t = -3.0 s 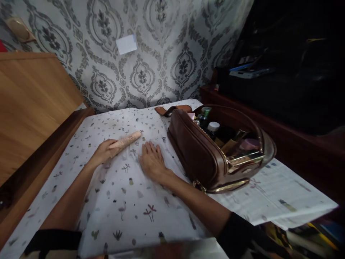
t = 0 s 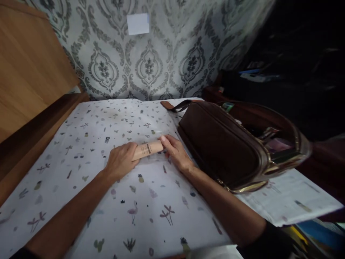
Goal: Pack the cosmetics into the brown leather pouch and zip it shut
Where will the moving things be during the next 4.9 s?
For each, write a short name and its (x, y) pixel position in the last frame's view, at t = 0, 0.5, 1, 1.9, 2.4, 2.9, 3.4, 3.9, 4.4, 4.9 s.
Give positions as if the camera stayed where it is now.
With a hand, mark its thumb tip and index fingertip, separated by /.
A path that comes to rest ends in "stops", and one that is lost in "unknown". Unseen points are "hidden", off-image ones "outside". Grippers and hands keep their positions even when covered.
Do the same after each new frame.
beige cosmetic tube: (146, 150) (142, 146) (137, 142) (143, 149) (142, 147) (145, 149) (143, 147) (142, 148) (144, 150) (144, 151)
left hand: (133, 156)/(134, 153) (131, 154)/(131, 149) (130, 150)/(128, 147) (132, 154)/(133, 151) (131, 153)/(131, 149) (132, 155)/(133, 149) (132, 154)/(132, 148) (132, 154)/(132, 149) stops
right hand: (159, 136)/(157, 144) (158, 146)/(156, 135) (155, 146)/(156, 139) (158, 140)/(153, 135) (155, 147)/(155, 135) (159, 137)/(158, 146) (170, 130)/(159, 136) (162, 135)/(158, 135) (156, 141)/(156, 141) (153, 142)/(156, 147)

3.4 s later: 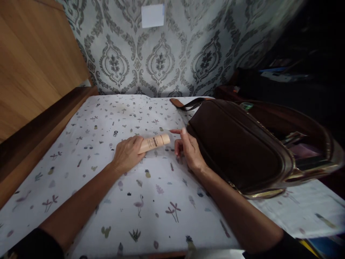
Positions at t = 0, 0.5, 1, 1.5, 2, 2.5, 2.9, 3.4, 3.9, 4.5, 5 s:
beige cosmetic tube: (150, 143) (151, 144) (152, 146) (152, 146) (153, 147) (150, 152) (137, 150) (152, 141) (287, 94) (322, 115) (294, 119)
left hand: (139, 149)/(140, 144) (139, 149)/(140, 144) (140, 150)/(141, 145) (140, 150)/(141, 146) (140, 149)/(142, 147) (147, 151)/(143, 145) (127, 147)/(132, 137) (141, 132)/(146, 115) (260, 101)/(333, 5) (260, 102)/(236, 112) (257, 102)/(239, 114)
right hand: (182, 127)/(168, 133) (173, 132)/(168, 131) (167, 138)/(165, 137) (164, 139)/(165, 144) (164, 138)/(168, 147) (153, 152)/(153, 149) (145, 166)/(144, 151) (162, 158)/(157, 140) unknown

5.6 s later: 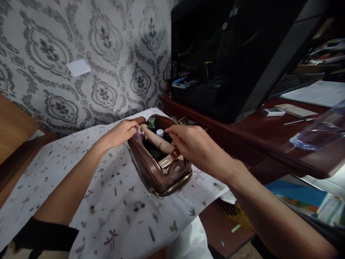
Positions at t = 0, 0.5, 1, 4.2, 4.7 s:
beige cosmetic tube: (158, 142) (163, 143) (162, 142) (151, 132) (151, 132)
left hand: (136, 128)/(140, 133) (152, 138)/(154, 143) (159, 154)/(153, 153) (166, 141)/(166, 143) (167, 138)/(169, 140)
right hand: (172, 135)/(166, 138) (174, 138)/(168, 131) (176, 137)/(167, 132) unknown

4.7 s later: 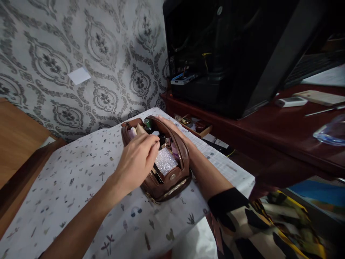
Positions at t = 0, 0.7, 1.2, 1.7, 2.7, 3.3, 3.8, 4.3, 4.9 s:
brown leather pouch: (160, 160) (157, 159) (157, 161) (157, 161) (158, 161) (157, 161) (154, 162) (153, 160) (150, 161)
left hand: (156, 142)/(160, 143) (127, 141)/(124, 132) (151, 156)/(150, 145) (151, 148)/(142, 161) (155, 152)/(148, 136) (148, 127)/(147, 123) (142, 123)/(143, 125) (137, 121)/(141, 124) (142, 135)/(143, 138)
right hand: (157, 115)/(147, 121) (150, 117)/(147, 124) (144, 124)/(143, 127) (148, 126)/(147, 121) (148, 127)/(148, 122) (151, 127)/(149, 125) (141, 142)/(153, 127) (144, 143)/(153, 128) (143, 141)/(150, 126)

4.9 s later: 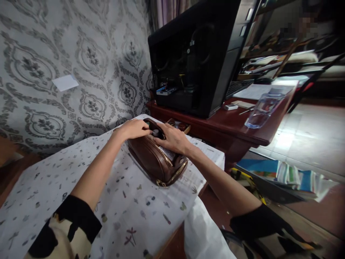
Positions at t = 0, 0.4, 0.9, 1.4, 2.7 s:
left hand: (148, 132)/(147, 135) (153, 139)/(155, 137) (153, 138)/(153, 136) (149, 136)/(151, 135) (146, 137)/(149, 139)
right hand: (151, 136)/(154, 124) (157, 138)/(156, 124) (162, 133)/(157, 125) stops

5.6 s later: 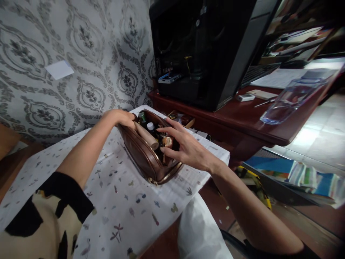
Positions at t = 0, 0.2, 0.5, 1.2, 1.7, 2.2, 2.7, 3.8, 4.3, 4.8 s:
beige cosmetic tube: hidden (148, 137) hidden hidden hidden (134, 126) stops
glittery compact case with gold edges: (167, 143) (168, 143) (167, 143) (160, 142) (163, 142) (160, 140) (162, 142) hidden hidden hidden
right hand: (161, 149)/(155, 132) (161, 148)/(158, 125) (158, 149)/(163, 115) (158, 148)/(161, 123) (159, 145)/(159, 128) (158, 131)/(157, 122) (158, 131)/(157, 125) (129, 138)/(133, 124) stops

